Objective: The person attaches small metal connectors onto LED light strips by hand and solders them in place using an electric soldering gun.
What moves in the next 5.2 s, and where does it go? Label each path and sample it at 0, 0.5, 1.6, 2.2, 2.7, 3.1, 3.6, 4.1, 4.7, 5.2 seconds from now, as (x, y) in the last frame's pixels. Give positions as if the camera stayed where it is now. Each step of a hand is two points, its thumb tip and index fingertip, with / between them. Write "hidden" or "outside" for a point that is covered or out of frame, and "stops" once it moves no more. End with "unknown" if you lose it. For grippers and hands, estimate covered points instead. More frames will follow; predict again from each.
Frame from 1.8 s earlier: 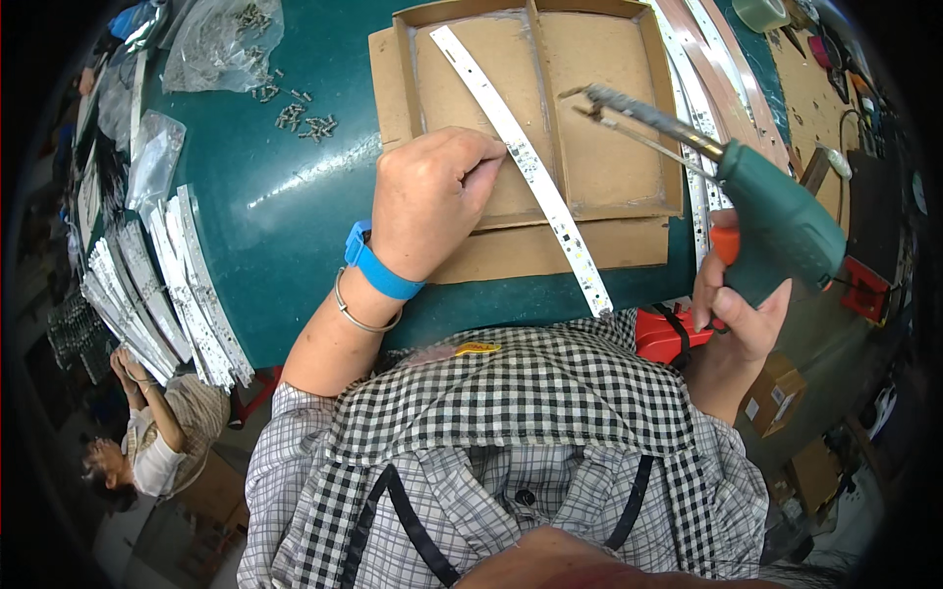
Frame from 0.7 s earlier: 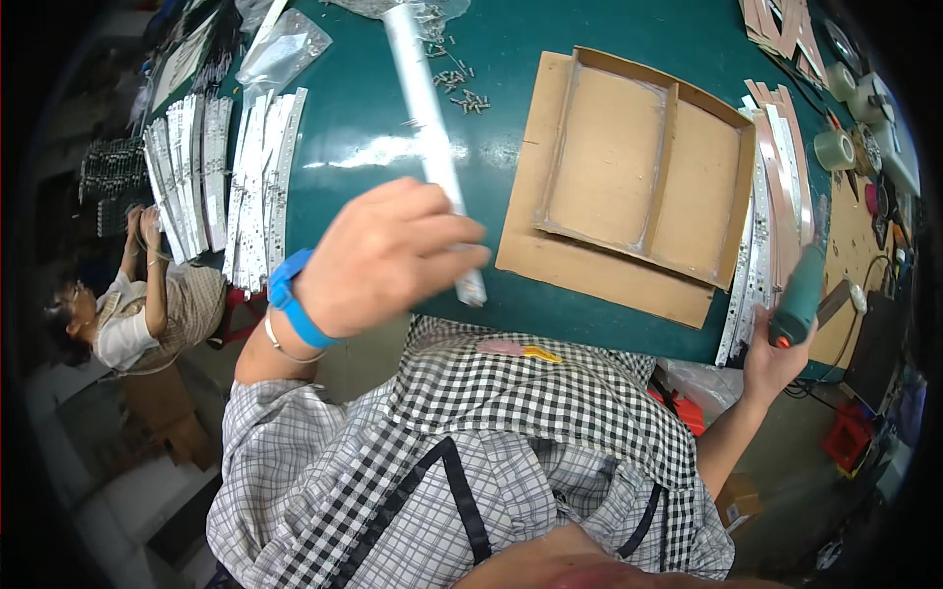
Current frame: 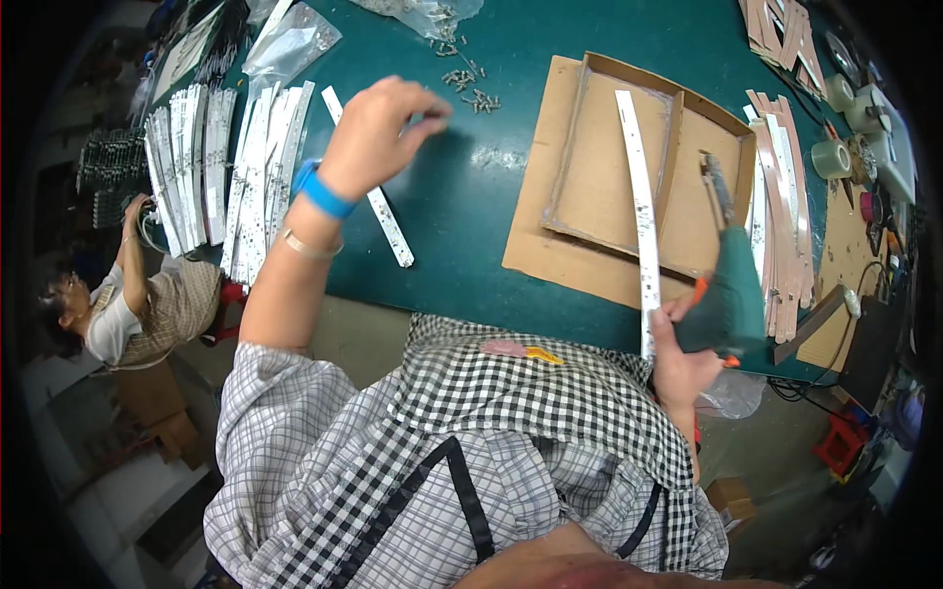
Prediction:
green soldering gun: (734, 272) (750, 263) (742, 224) (694, 188) (715, 193) (715, 193) (700, 187) (730, 191) (748, 202) (738, 191)
small metal connector: hidden (464, 106) (499, 136) (622, 252) (632, 252) (634, 255) (639, 267) (649, 254) stops
left hand: (435, 135)/(448, 117) (452, 102)/(453, 94) (489, 137)/(487, 125) (615, 266)/(616, 244) (615, 259)/(621, 244) (613, 261)/(617, 250) (617, 268)/(632, 258) (582, 199)/(599, 194) (663, 267)/(674, 245) (633, 244)/(629, 213)
right hand: (656, 310)/(692, 285) (679, 305)/(717, 271) (673, 282)/(718, 231) (626, 264)/(644, 233) (653, 258)/(666, 241) (654, 257)/(663, 247) (659, 260)/(661, 248) (665, 256)/(687, 204) (674, 258)/(706, 211) (664, 244)/(689, 209)

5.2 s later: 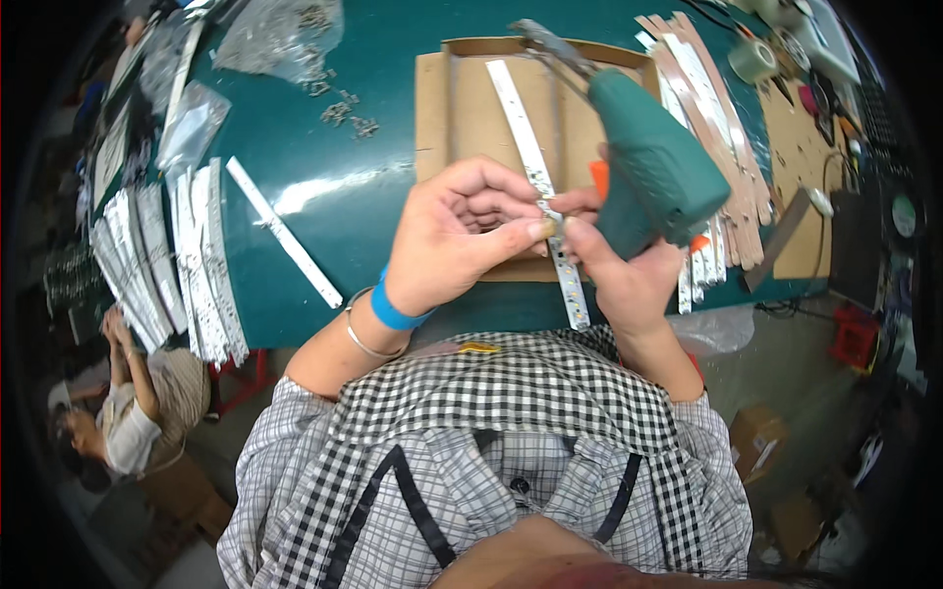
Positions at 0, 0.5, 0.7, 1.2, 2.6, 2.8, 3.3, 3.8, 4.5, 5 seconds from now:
green soldering gun: (642, 133) (633, 137) (640, 139) (688, 160) (697, 244) (688, 239) (683, 235) (728, 225) (740, 229) (798, 259)
white LED strip: (542, 187) (542, 187) (542, 187) (542, 187) (542, 187) (542, 187) (542, 187) (542, 187) (542, 187) (557, 200)
small metal connector: (558, 224) (561, 233) (562, 234) (528, 173) stops
left hand: (540, 227)/(528, 195) (550, 245)/(540, 211) (552, 251)/(551, 231) (521, 175)/(522, 165) (519, 180)/(526, 171) (519, 179)/(525, 171) (521, 177)/(526, 169) (522, 178)/(526, 168) (512, 178)/(519, 162) (557, 306)/(588, 288)
right hand: (573, 216)/(593, 170) (574, 226)/(583, 205) (580, 219)/(586, 204) (616, 234)/(636, 191) (667, 322)/(683, 256) (660, 317)/(671, 262) (655, 312)/(666, 264) (687, 305)/(696, 241) (699, 311)/(709, 242) (722, 285)/(771, 253)

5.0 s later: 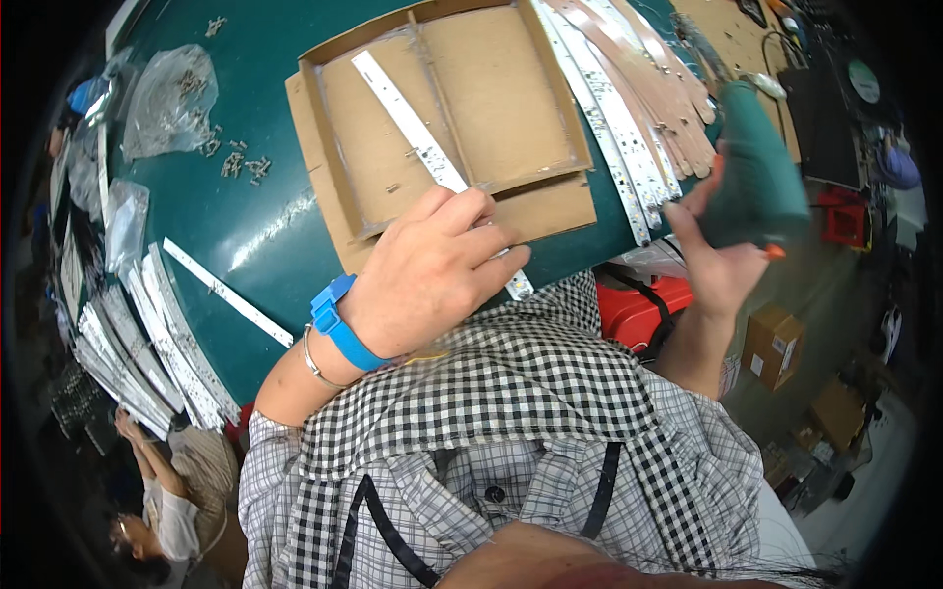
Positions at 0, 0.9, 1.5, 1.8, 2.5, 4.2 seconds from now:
green soldering gun: (754, 147) (790, 134) (816, 168) (654, 156) (572, 106) (616, 117)
white LED strip: (443, 171) (230, 276) stops
white LED strip: hidden (622, 91) (641, 64) (483, 172) (448, 168) (448, 168)
small metal connector: (393, 188) (393, 188) (393, 188) (415, 196) (482, 222) (427, 155)
left hand: (487, 280)/(515, 250) (277, 314)/(285, 294) (334, 209)/(330, 196) (395, 187)/(388, 173) (473, 229)/(460, 214) (410, 163)/(421, 148)
right hand: (673, 200)/(721, 148) (695, 194)/(738, 132) (740, 250)/(761, 153) (562, 260)/(596, 171) (500, 230)/(519, 135) (559, 220)/(578, 142)

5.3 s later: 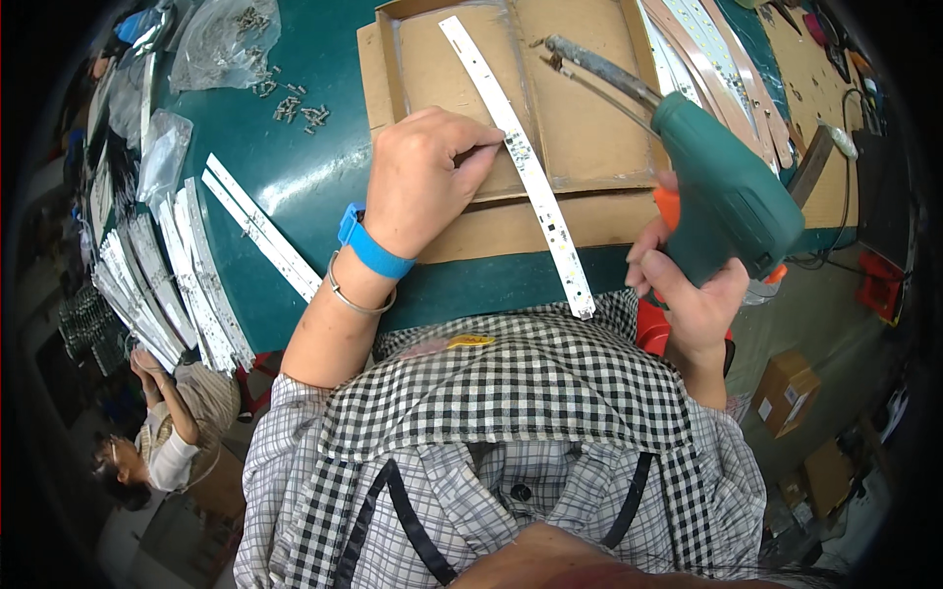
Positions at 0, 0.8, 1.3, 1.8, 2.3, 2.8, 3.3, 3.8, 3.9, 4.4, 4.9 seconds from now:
green soldering gun: (713, 162) (698, 195) (700, 190) (702, 190) (779, 176) (843, 210) (717, 171) (696, 149) (710, 150) (822, 200) (655, 138)
white LED strip: (525, 159) (525, 159) (525, 159) (525, 159) (525, 159) (525, 159) (491, 161) (271, 231) (271, 229) (266, 210) (266, 210)
white LED strip: hidden hidden hidden hidden hidden hidden hidden hidden hidden (634, 130) (499, 160)
small metal connector: (502, 138) (502, 134) (501, 133) (501, 132) (503, 133) (494, 132) (464, 149) hidden hidden hidden hidden
left hand: (486, 145)/(494, 131) (489, 140)/(492, 129) (493, 141)/(495, 130) (492, 139)/(495, 128) (491, 140)/(496, 130) (471, 158)/(476, 140) (538, 286)/(564, 259) (331, 274)/(343, 252) (327, 270)/(343, 249) (315, 209)/(316, 192) (323, 126)/(316, 113)
right hand: (645, 251)/(670, 176) (657, 287)/(671, 230) (660, 284)/(670, 224) (661, 291)/(670, 225) (731, 279)/(722, 185) (769, 280)/(792, 193) (691, 214)/(739, 171) (687, 206)/(724, 160) (689, 202)/(727, 160) (676, 256)/(757, 184) (572, 223)/(602, 179)

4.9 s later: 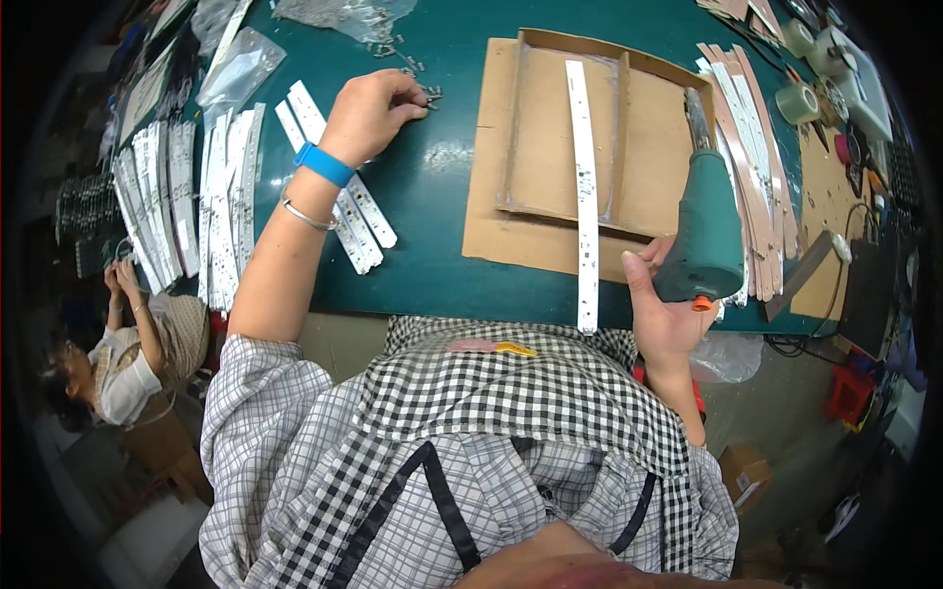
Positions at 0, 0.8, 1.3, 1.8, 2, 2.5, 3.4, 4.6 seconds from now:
green soldering gun: (709, 209) (693, 161) (689, 167) (720, 176) (730, 191) (731, 212) (730, 255) (719, 257)
small metal connector: (429, 105) (608, 226) (607, 233) (576, 172) stops
left hand: (419, 108)/(417, 94) (607, 219)/(593, 214) (593, 242)/(591, 224) (561, 171)/(565, 161) (563, 167)/(572, 159) (555, 168)/(565, 159) (559, 173)/(572, 166) (562, 171)/(573, 164)
right hand: (627, 261)/(662, 231) (621, 237)/(653, 185) (617, 237)/(655, 178) (652, 233)/(684, 183) (662, 248)/(693, 198) (671, 272)/(697, 219) (690, 328)/(709, 267) (679, 327)/(690, 286)

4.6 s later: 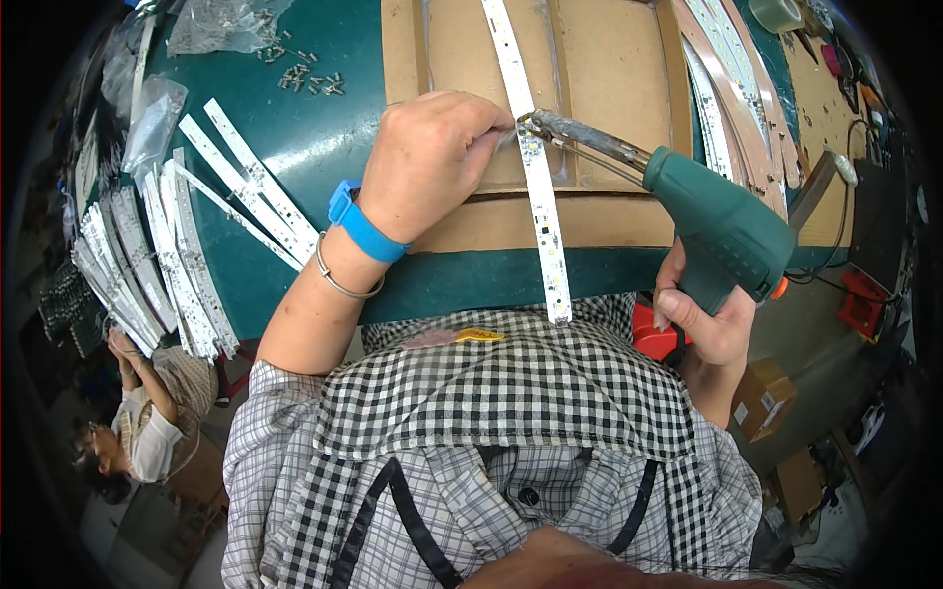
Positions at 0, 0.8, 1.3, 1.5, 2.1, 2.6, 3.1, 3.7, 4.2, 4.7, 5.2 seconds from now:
green soldering gun: (707, 203) (707, 211) (772, 203) (778, 204) (761, 170) (761, 151) (863, 246) (702, 193) (707, 154) (702, 138) (689, 125)
white LED strip: (533, 152) (533, 152) (533, 152) (533, 152) (516, 156) (259, 204) (252, 219) (269, 210) stops
white LED strip: hidden hidden hidden hidden hidden hidden (749, 135) (565, 145) (557, 154) stops
small metal connector: hidden hidden hidden hidden hidden hidden hidden (350, 81) (541, 218) (578, 235) (584, 241)
right hand: (666, 295)/(676, 240) (659, 299)/(675, 239) (711, 291)/(728, 203) (718, 294)/(734, 203) (725, 206)/(773, 181) (717, 192)/(754, 166) (787, 262)/(821, 223) (616, 259)/(656, 210) (614, 234)/(630, 194) (598, 231)/(606, 216) (592, 232)/(622, 137)

